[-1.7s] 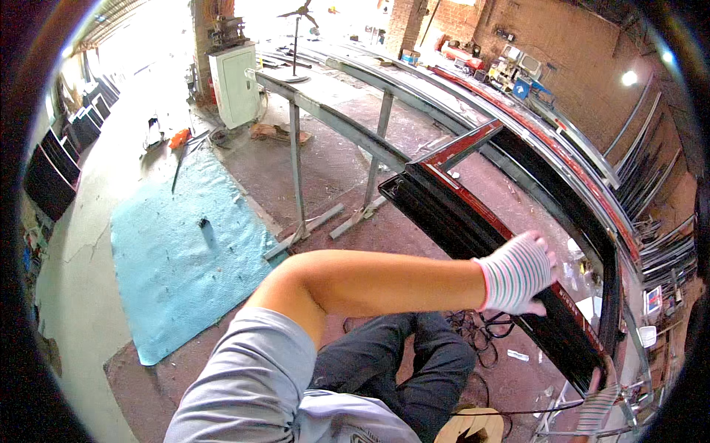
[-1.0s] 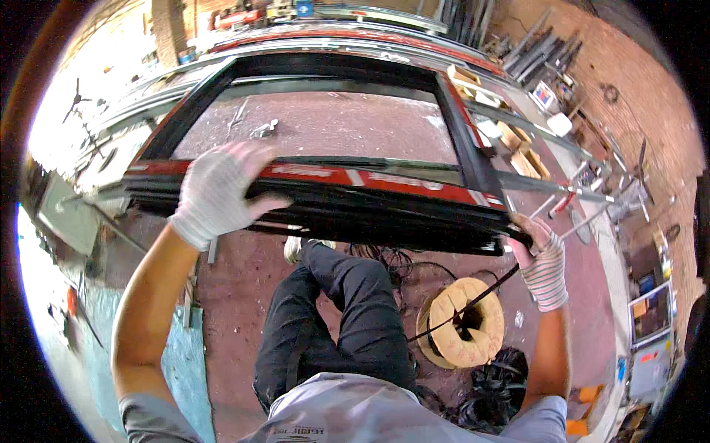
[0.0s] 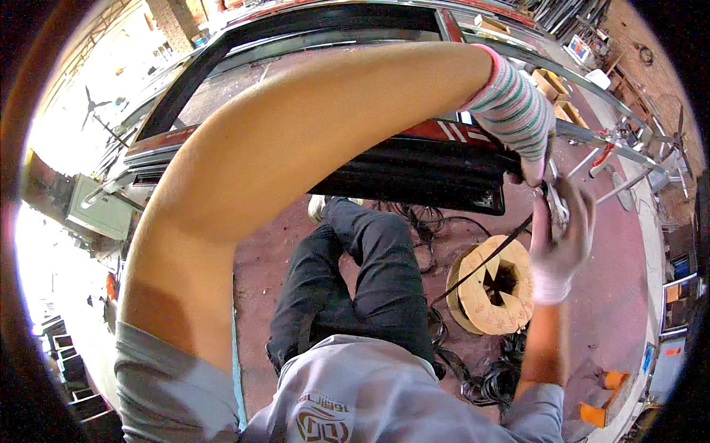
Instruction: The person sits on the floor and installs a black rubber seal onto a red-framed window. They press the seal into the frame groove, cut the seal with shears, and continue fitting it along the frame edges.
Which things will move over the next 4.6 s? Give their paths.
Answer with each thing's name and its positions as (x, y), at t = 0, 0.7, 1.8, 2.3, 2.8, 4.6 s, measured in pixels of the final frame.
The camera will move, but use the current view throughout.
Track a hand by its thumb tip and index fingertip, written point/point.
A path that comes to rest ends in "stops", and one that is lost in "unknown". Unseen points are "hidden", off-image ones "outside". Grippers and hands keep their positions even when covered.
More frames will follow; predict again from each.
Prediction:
black rubber seal strip: (532, 210) (522, 198) (532, 214) (543, 216) (540, 216) (429, 329)
large metal shears with dark handles: hidden hidden (480, 259) (485, 253) (486, 251) (444, 336)
left hand: (538, 193)/(531, 165) (535, 195)/(528, 181) (544, 192)/(556, 188) (570, 187)/(564, 190) (542, 193)/(549, 179) (247, 283)/(244, 268)
right hand: (543, 199)/(561, 177) (341, 190)/(350, 182) (467, 267)/(455, 288) (484, 253)/(466, 269) (456, 262)/(461, 272) (428, 336)/(432, 332)

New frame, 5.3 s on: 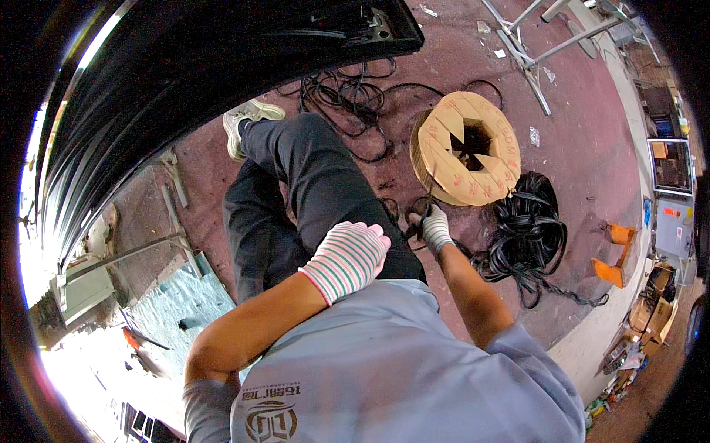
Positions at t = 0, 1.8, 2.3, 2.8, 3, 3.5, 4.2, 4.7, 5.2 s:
black rubber seal strip: (419, 210) (404, 235) (377, 248) (358, 211) (355, 205) (361, 185) (366, 221) (324, 213) (326, 213)
large metal shears with dark handles: (427, 208) (642, 231) (630, 204) (552, 175) (473, 171) (440, 214) (420, 234) (369, 135) (371, 155)
left hand: (382, 258)/(374, 251) (109, 299)/(105, 297) (100, 312)/(96, 311) (120, 306)/(115, 305) (127, 302)/(123, 302) (162, 299)/(157, 296) (361, 214)/(362, 205) (317, 220)/(330, 208) (308, 220)/(329, 201)
right hand: (413, 217)/(421, 207) (626, 175)/(615, 181) (616, 202)/(624, 207) (539, 167)/(539, 168) (454, 183)/(460, 176) (404, 251)/(416, 242) (375, 269)/(392, 260) (344, 155)/(362, 135) (354, 186)/(356, 186)

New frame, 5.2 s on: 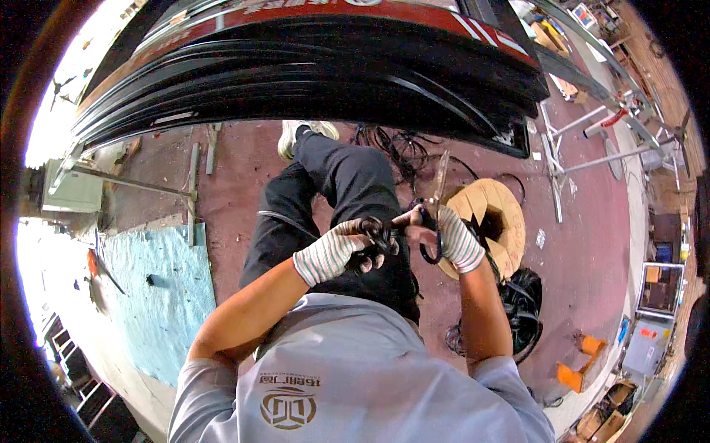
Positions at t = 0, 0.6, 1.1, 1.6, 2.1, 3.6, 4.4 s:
black rubber seal strip: (379, 236) (417, 211) (407, 224) (427, 216) (456, 209) (461, 210) (464, 171)
large metal shears with dark handles: (434, 207) (535, 225) (483, 232) (492, 220) (545, 235) (516, 238) (609, 247)
left hand: (366, 234)/(384, 228) (380, 198)/(394, 194) (395, 205)/(409, 214) (405, 211)/(410, 210) (426, 179)/(415, 197) (451, 165)/(443, 185) (328, 116)/(338, 126)
right hand: (410, 225)/(411, 226) (500, 220)/(513, 223) (435, 245)/(452, 238) (454, 230)/(462, 225) (499, 251)/(509, 242) (473, 237)/(481, 230) (590, 234)/(596, 236)

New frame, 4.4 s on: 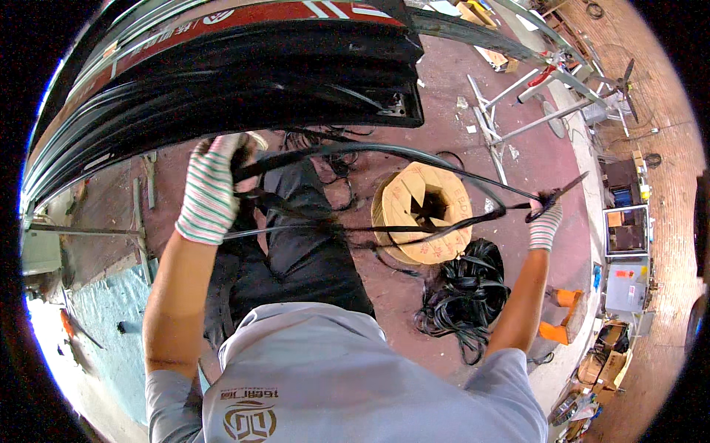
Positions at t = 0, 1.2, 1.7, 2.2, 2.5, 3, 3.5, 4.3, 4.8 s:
black rubber seal strip: (377, 155) (460, 215) (484, 256) (386, 198) (410, 208) (431, 176) (444, 167) (486, 207) (489, 233)
large metal shears with dark handles: (552, 197) (678, 284) (677, 276) (494, 268) (483, 220) (538, 198) (634, 235) (674, 353) (671, 304)
left hand: (227, 132)/(238, 140) (327, 126)/(324, 132) (383, 127)/(385, 121) (413, 132)/(413, 159) (437, 165)/(431, 197) (355, 190)/(343, 207) (283, 160)/(282, 162) (321, 138)/(323, 127) (380, 178)/(385, 162)
right hand: (529, 189)/(537, 189) (678, 272)/(677, 263) (666, 277)/(660, 285) (481, 289)/(474, 280) (458, 220)/(448, 221) (547, 180)/(537, 182) (641, 224)/(636, 222) (677, 285)/(677, 283) (671, 286)/(675, 280)

